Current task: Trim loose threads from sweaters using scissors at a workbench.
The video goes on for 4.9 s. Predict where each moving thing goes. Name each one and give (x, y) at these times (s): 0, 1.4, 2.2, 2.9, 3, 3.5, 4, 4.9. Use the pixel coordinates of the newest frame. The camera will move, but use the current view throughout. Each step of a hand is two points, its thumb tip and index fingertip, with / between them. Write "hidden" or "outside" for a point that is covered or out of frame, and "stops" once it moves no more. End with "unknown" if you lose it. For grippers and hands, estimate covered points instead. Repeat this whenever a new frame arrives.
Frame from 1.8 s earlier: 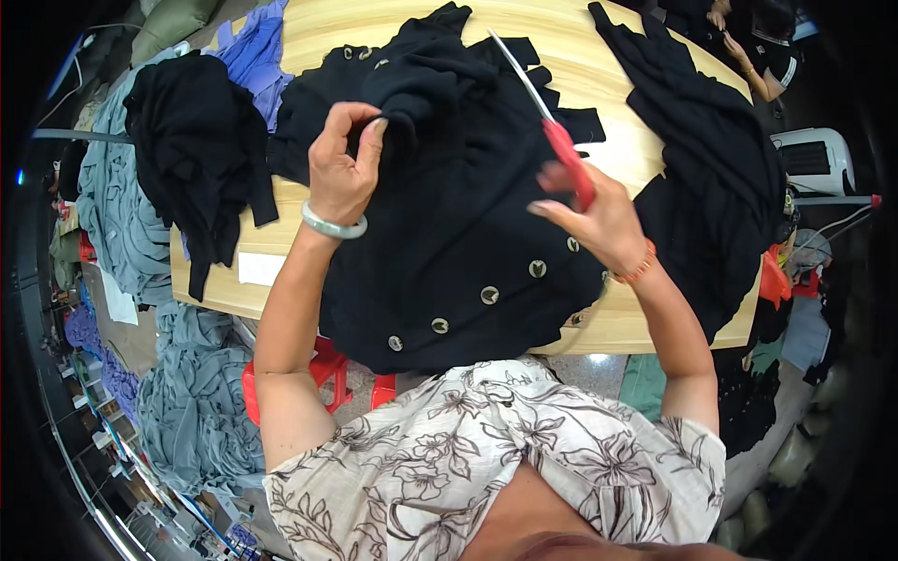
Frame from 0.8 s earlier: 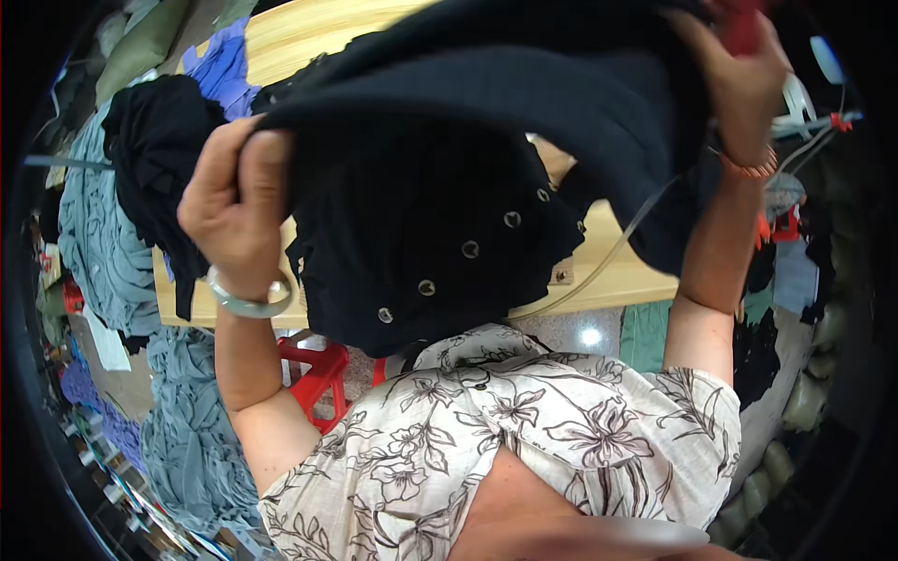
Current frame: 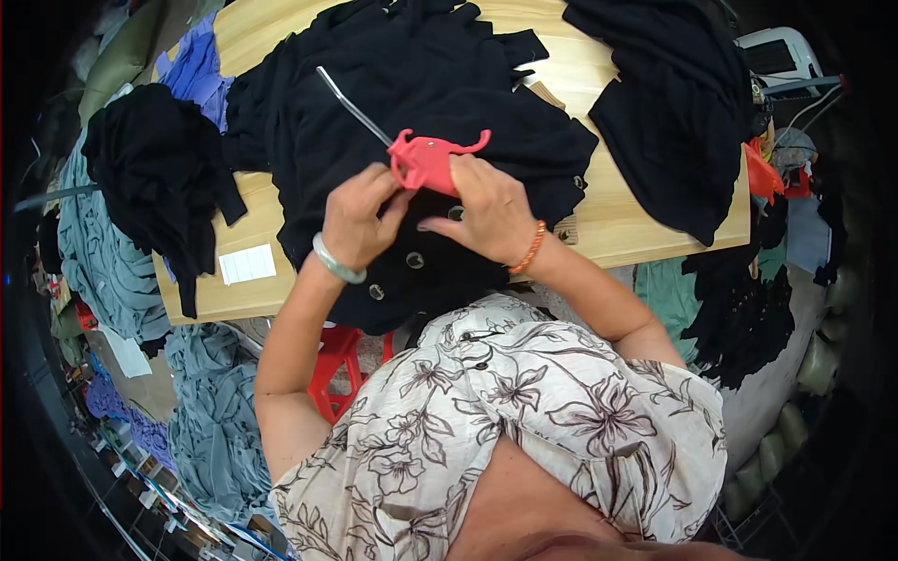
red air blow gun with metal nozzle: (429, 163) (542, 157) (611, 120) (490, 227) (455, 244) (579, 184) (468, 259) (432, 60)
black buttoned cardigan: (414, 112) (421, 204) (418, 181) (381, 203) (381, 203) (381, 203) (381, 203) (386, 170)
left hand: (406, 193)/(412, 176) (327, 312)/(323, 302) (527, 196)/(525, 157) (536, 183)/(534, 147) (539, 182)/(538, 148) (544, 186)/(535, 147) (499, 218)/(489, 181) (299, 173)/(296, 174)
right hand: (438, 211)/(452, 160) (536, 199)/(537, 168) (607, 139)/(620, 128) (512, 239)/(501, 214) (488, 249)/(473, 227) (583, 207)/(585, 180) (488, 268)/(475, 242) (423, 83)/(453, 95)

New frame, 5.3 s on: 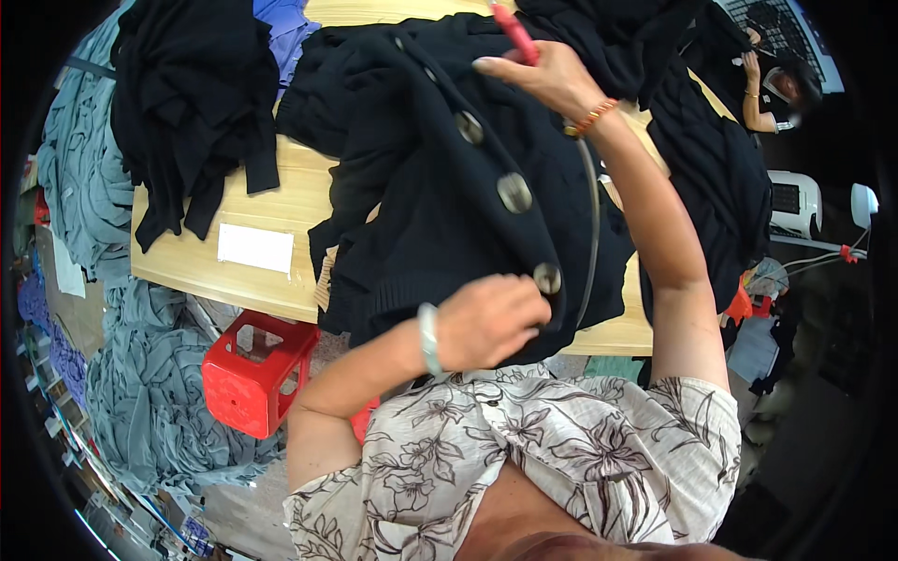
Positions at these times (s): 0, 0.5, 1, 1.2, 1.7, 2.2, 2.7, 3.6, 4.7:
red air blow gun with metal nozzle: (515, 34) (406, 105) (689, 196) (670, 267) (561, 356) (588, 348) (607, 343) (623, 342) (649, 327)
black buttoned cardigan: (470, 203) (491, 259) (543, 265) (521, 271) (522, 286) (535, 283) (565, 287) (593, 267) (557, 250)
left hand: (516, 324)/(529, 310) (498, 348)/(506, 330) (447, 336)/(453, 327) (444, 330)/(449, 318) (429, 327)/(433, 325) (498, 300)/(502, 283) (545, 284)/(552, 266) (585, 270)/(587, 260) (618, 261)/(623, 240)
right hand: (478, 74)/(514, 86) (426, 145)/(438, 113) (670, 213)/(688, 220) (664, 276)/(674, 277) (569, 367)/(574, 350) (594, 360)/(595, 343) (608, 358)/(609, 340) (623, 353)/(626, 342) (642, 333)/(644, 321)

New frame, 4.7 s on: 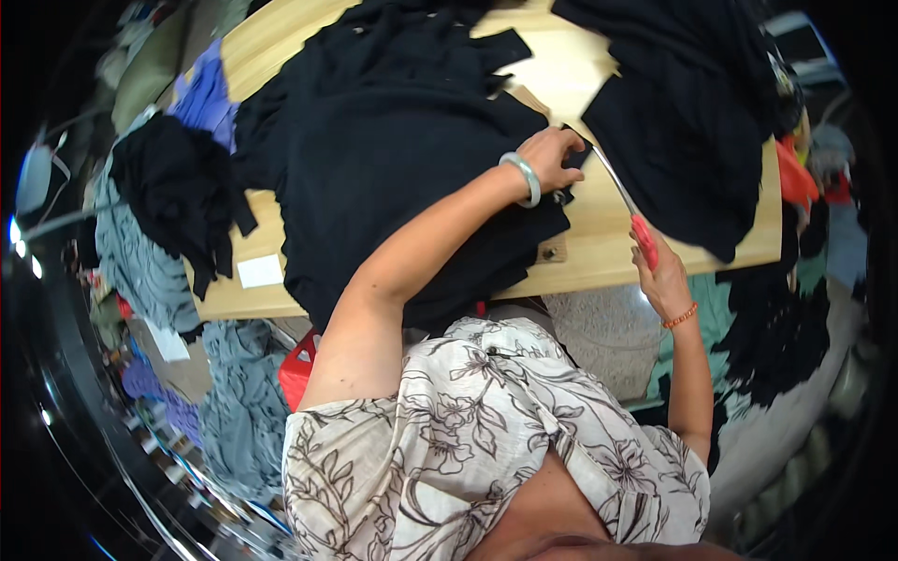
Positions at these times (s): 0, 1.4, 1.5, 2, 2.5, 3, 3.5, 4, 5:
red air blow gun with metal nozzle: (644, 240) (382, 87) (425, 103) (387, 96) (508, 91) (444, 48) (419, 52) (466, 39) (370, 102)
black buttoned cardigan: (414, 189) (386, 233) (388, 245) (420, 245) (421, 238) (420, 253) stops
black buttoned cardigan: hidden (335, 126) (335, 126) (335, 126) (335, 126) (353, 107) (356, 100) (374, 104) (364, 114)
left hand: (569, 168)/(566, 141) (382, 229)/(347, 196) (390, 243)/(356, 205) (397, 238)/(378, 203) (393, 228)/(377, 194) (277, 121)/(276, 110) (352, 153)/(325, 125) (314, 128)/(311, 137) (246, 147)/(244, 161)
right hand: (635, 250)/(636, 233) (392, 110)/(397, 99) (432, 125)/(433, 111) (393, 111)/(403, 94) (499, 125)/(513, 129) (434, 78)/(460, 86) (439, 83)/(423, 68) (475, 75)/(464, 61) (371, 138)/(389, 119)

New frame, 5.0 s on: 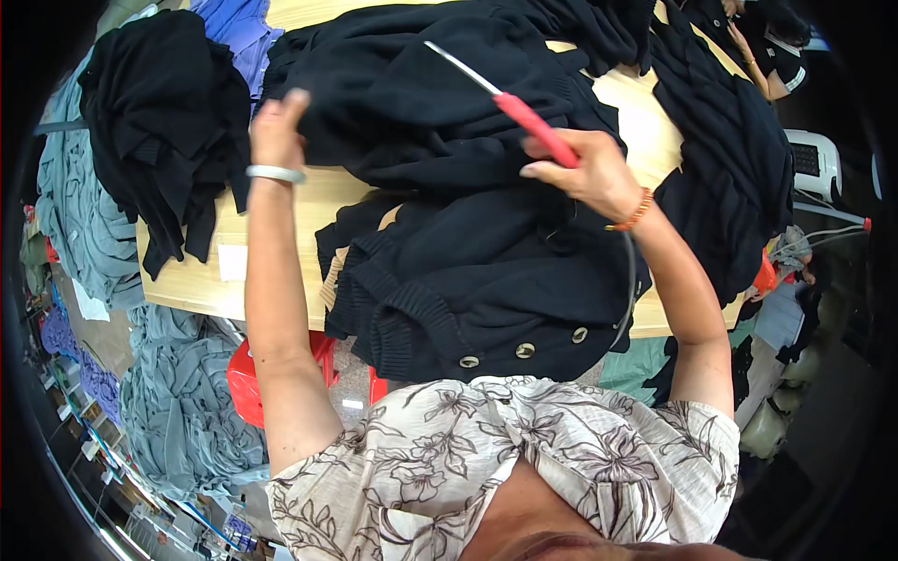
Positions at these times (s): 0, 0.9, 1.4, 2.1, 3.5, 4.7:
red air blow gun with metal nozzle: (533, 128) (466, 105) (787, 169) (662, 203) (674, 318) (459, 372)
black buttoned cardigan: (428, 105) (446, 112) (525, 238) (504, 249) (489, 243) (481, 225)
left hand: (292, 96)/(281, 114) (467, 178)/(460, 161) outside (355, 332)/(347, 322) (607, 293)/(612, 257) (338, 323)/(328, 302)
right hand: (525, 170)/(543, 155) (488, 157)/(500, 124) (762, 197)/(777, 160) (661, 231)/(665, 220) (668, 333)/(675, 319) (493, 373)/(491, 359)

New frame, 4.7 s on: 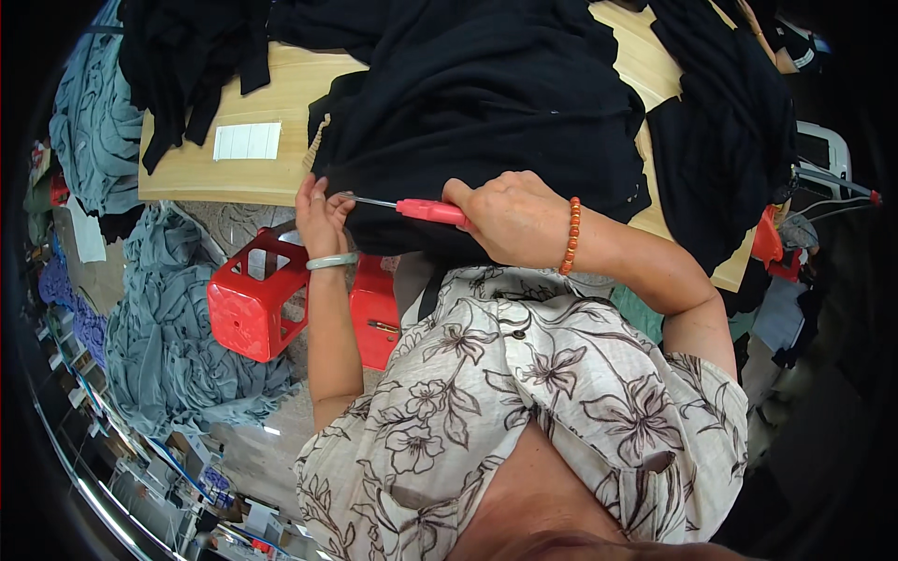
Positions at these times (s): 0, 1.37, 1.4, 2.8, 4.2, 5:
red air blow gun with metal nozzle: (431, 212) outside outside (653, 211) (580, 271) (607, 294)
black buttoned cardigan: (477, 119) (491, 123) (493, 122) (494, 141) (522, 153) (525, 155)
left hand: (317, 188)/(312, 171) (492, 154)/(503, 141) (497, 153)/(502, 141) (388, 184)/(386, 164) (502, 200)/(504, 175) (535, 218)/(547, 197)
right hand: (471, 219)/(469, 200) outside outside (644, 228)/(656, 206) (585, 286)/(584, 262) (606, 301)/(608, 283)

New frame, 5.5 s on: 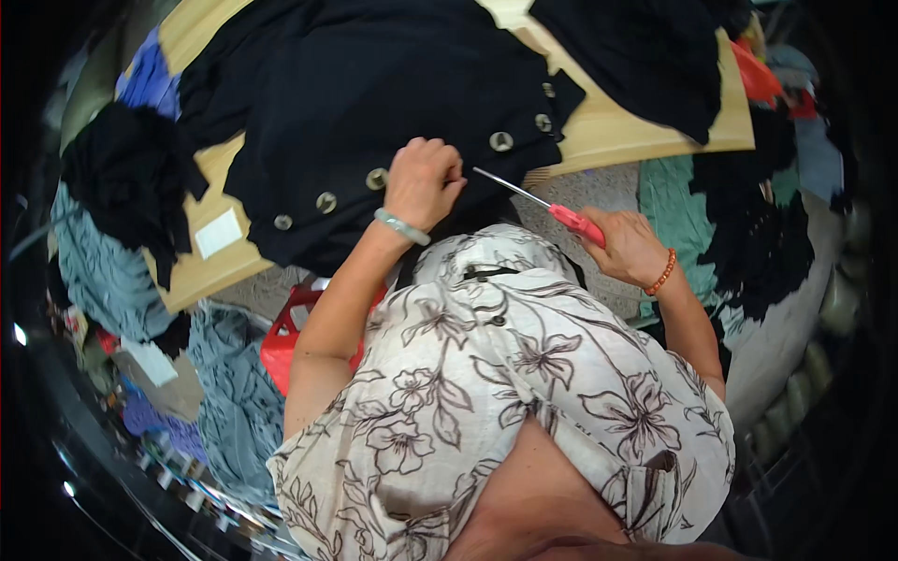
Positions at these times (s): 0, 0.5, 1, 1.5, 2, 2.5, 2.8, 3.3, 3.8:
red air blow gun with metal nozzle: (577, 224) (577, 232) (602, 227) (624, 179) (591, 65) outside outside outside hidden
black buttoned cardigan: (393, 119) (394, 119) (381, 115) (378, 116) (374, 131) (374, 131) (374, 131) (374, 131) hidden
black buttoned cardigan: (224, 77) (224, 77) (224, 77) (224, 77) (224, 77) (259, 63) (246, 64) (203, 63) (271, 187)
left hand: (459, 180)/(453, 170) (489, 159)/(494, 148) (518, 133)/(523, 121) (546, 152)/(544, 137) (236, 97)/(225, 96) (220, 106)/(209, 92) (197, 114)/(198, 101) (144, 161)/(154, 147) (194, 365)/(208, 343)
right hand: (584, 238)/(583, 223) (585, 245)/(589, 235) (601, 240)/(607, 233) (612, 192)/(610, 178) (565, 78)/(590, 93) outside outside outside (763, 46)/outside

